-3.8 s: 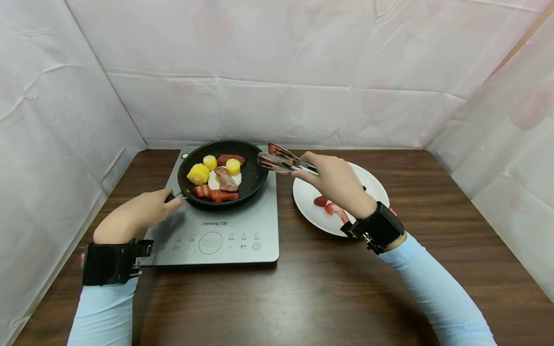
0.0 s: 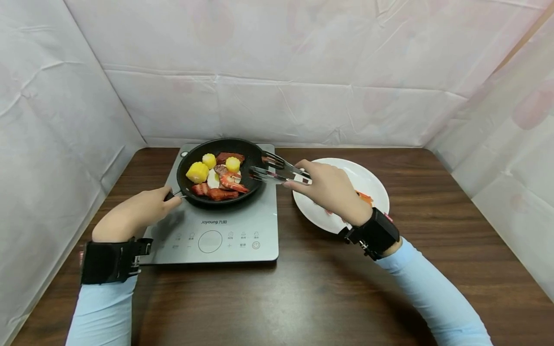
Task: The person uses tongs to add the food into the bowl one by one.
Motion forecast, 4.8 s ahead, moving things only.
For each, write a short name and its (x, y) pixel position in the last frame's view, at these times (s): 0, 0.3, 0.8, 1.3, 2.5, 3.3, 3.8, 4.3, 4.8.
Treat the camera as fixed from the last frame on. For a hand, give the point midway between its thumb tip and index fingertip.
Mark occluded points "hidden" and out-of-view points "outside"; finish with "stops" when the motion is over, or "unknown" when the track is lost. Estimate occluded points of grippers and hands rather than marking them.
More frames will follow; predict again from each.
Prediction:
metal tongs: (283, 172) (304, 170) (333, 173) (349, 180) (353, 184) (348, 181) (338, 172) (330, 160) (305, 151)
pinkish-brown bacon strip: (336, 182) (336, 182) (336, 182) (336, 182) (329, 179) (323, 176) (312, 166) (303, 155) (281, 148)
right hand: (290, 178) (309, 177) (339, 179) (356, 185) (358, 189) (354, 185) (345, 175) (336, 162) (312, 153)

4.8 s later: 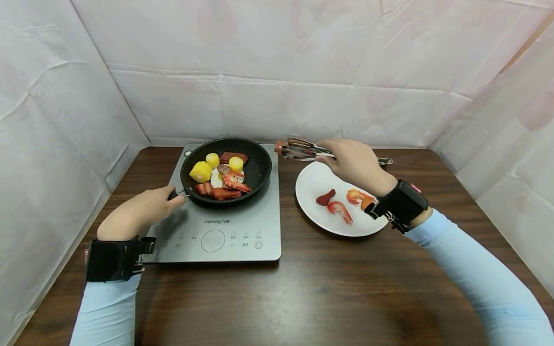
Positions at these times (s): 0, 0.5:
metal tongs: (308, 151) (274, 149)
pinkish-brown bacon strip: (284, 148) (253, 147)
right hand: (315, 153) (280, 152)

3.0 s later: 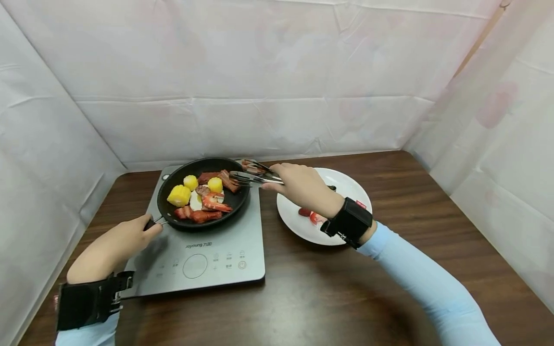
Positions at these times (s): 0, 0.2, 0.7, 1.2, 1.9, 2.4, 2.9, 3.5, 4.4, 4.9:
metal tongs: (260, 176) (272, 176) (303, 179) (340, 192) (358, 205) (358, 200) (359, 199) (359, 199) (350, 194) (328, 186)
pale orange shrimp: hidden hidden (339, 204) (339, 204) (339, 204) (339, 204) (342, 200) (342, 200) (331, 198) (309, 190)
right hand: (265, 179) (277, 178) (308, 182) (344, 194) (362, 208) (363, 207) (364, 208) (364, 208) (355, 201) (333, 192)

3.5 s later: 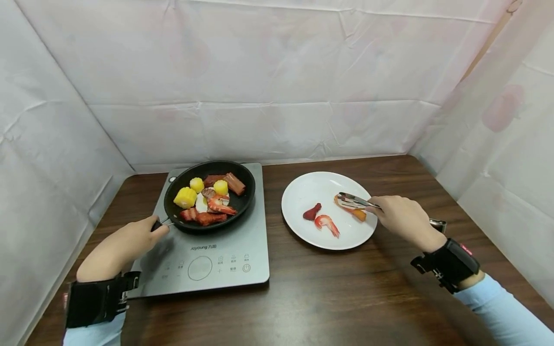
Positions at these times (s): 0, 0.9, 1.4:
metal tongs: (364, 203) (354, 198) (332, 189)
pale orange shrimp: (346, 204) (336, 201) (313, 193)
right hand: (369, 212) (360, 205) (338, 195)

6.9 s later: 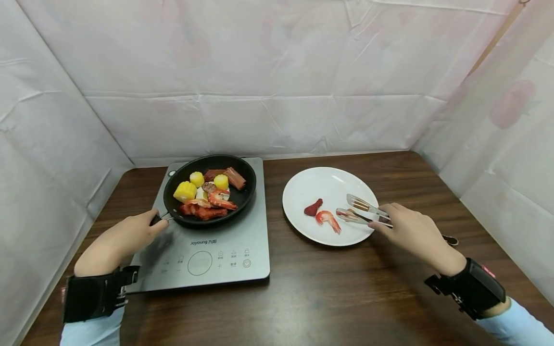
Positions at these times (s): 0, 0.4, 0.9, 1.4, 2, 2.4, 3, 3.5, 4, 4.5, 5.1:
metal tongs: (368, 213) (370, 215) (370, 215) (370, 216) (362, 206) (350, 196) (310, 183) (279, 178) (255, 177) (247, 182) (244, 184)
small orange food chunk: (351, 214) (351, 214) (353, 211) (352, 211) (345, 202) (333, 191) (293, 178) (262, 174) (238, 175) (231, 183) (231, 186)
right hand: (376, 219) (379, 224) (377, 225) (377, 225) (369, 216) (359, 205) (316, 191) (285, 185) (260, 182) (253, 187) (251, 187)

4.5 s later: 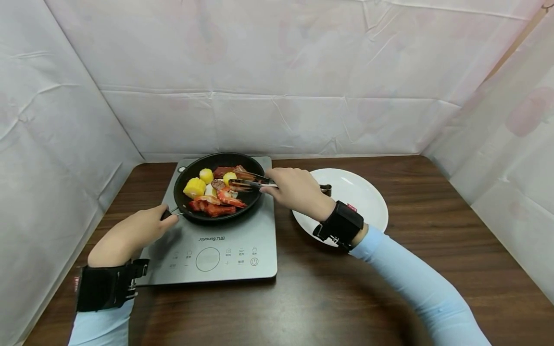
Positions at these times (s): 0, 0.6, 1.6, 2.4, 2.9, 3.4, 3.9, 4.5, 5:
metal tongs: (256, 181) (254, 183) (255, 183) (269, 184) (292, 185) (315, 196) (331, 206) (343, 206) (344, 203)
dark red meat piece: (324, 209) (324, 209) (324, 209) (324, 209) (324, 209) (324, 209) (324, 209) (324, 209) (334, 203)
right hand: (263, 186) (261, 186) (263, 186) (275, 187) (299, 191) (322, 203) (337, 213) (349, 211) (348, 210)

